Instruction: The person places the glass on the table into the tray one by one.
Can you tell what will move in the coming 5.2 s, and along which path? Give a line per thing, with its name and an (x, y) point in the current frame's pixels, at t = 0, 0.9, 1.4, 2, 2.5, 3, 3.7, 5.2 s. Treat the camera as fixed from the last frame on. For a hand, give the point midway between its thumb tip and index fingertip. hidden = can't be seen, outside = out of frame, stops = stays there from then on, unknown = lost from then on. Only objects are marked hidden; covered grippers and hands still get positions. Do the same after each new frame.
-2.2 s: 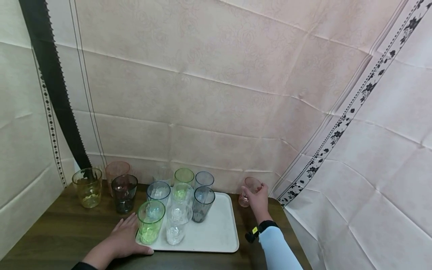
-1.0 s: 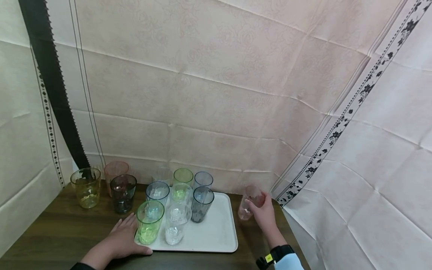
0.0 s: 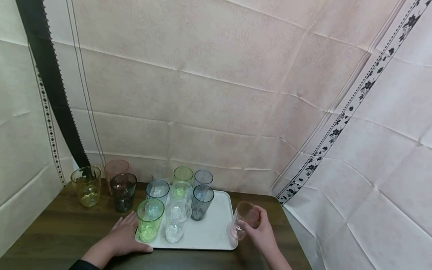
pink translucent glass: (243, 221) (205, 225) (201, 225) stops
right hand: (244, 214) (206, 219) (203, 218) (202, 217) (205, 221) (219, 230) (228, 234) (232, 239)

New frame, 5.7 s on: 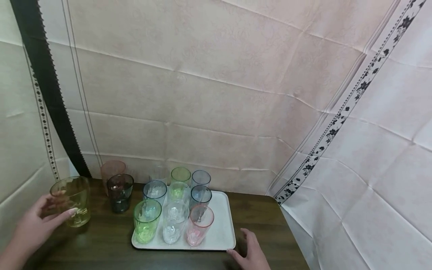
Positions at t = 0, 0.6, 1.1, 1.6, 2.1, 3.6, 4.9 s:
yellow translucent glass: (73, 202) (102, 206) (146, 209) (178, 221) (185, 224) (232, 215) (220, 188)
left hand: (70, 200) (99, 203) (142, 207) (174, 218) (182, 221) (103, 225) (99, 234)
right hand: (233, 238) (232, 226) (217, 215) (192, 216) (188, 218) (234, 211) (220, 187)

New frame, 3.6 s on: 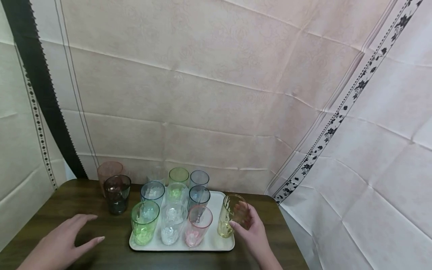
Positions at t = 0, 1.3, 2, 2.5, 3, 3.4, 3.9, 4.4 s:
yellow translucent glass: (231, 216) (218, 188) stops
dark smoky glass: (117, 195) (117, 195) (117, 195) (117, 195) (118, 193) (118, 193) (114, 199) (104, 195)
left hand: (100, 228) (95, 236) (95, 235) (100, 201) (113, 192) (113, 193) (108, 196) (100, 193)
right hand: (232, 211) (219, 187) (219, 187) (229, 201) (234, 214) stops

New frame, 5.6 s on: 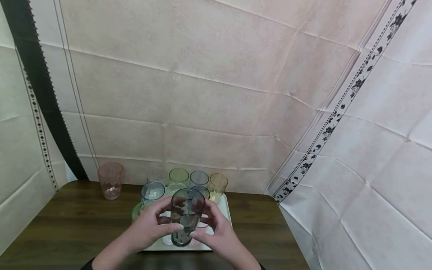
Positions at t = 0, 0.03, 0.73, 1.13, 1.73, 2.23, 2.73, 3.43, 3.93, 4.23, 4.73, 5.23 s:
dark smoky glass: (186, 217) (186, 217) (199, 218) (221, 213) (233, 212) (226, 204) (221, 203) stops
left hand: (183, 212) (183, 213) (176, 212) (143, 210) (113, 230) (109, 234) (105, 237) (103, 237) (102, 237) (102, 232) (98, 198) (104, 176)
right hand: (193, 216) (193, 216) (199, 216) (221, 212) (233, 212) (227, 205) (221, 205) (219, 205) (218, 205) (221, 208) (229, 217) (229, 219)

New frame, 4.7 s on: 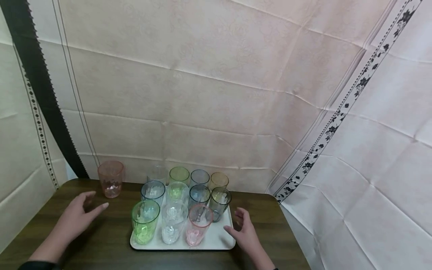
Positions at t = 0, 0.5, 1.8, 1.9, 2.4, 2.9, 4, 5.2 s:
pink translucent glass: (111, 179) (111, 179) (98, 190) (98, 191) (118, 203) (168, 220) (196, 234) (225, 224)
left hand: (98, 196) (104, 175) (96, 185) (96, 185) (116, 197) (166, 214) (172, 226) (112, 233)
right hand: (229, 217) (230, 219) (232, 219) (232, 219) (231, 218) (203, 225) (196, 234) (224, 225)

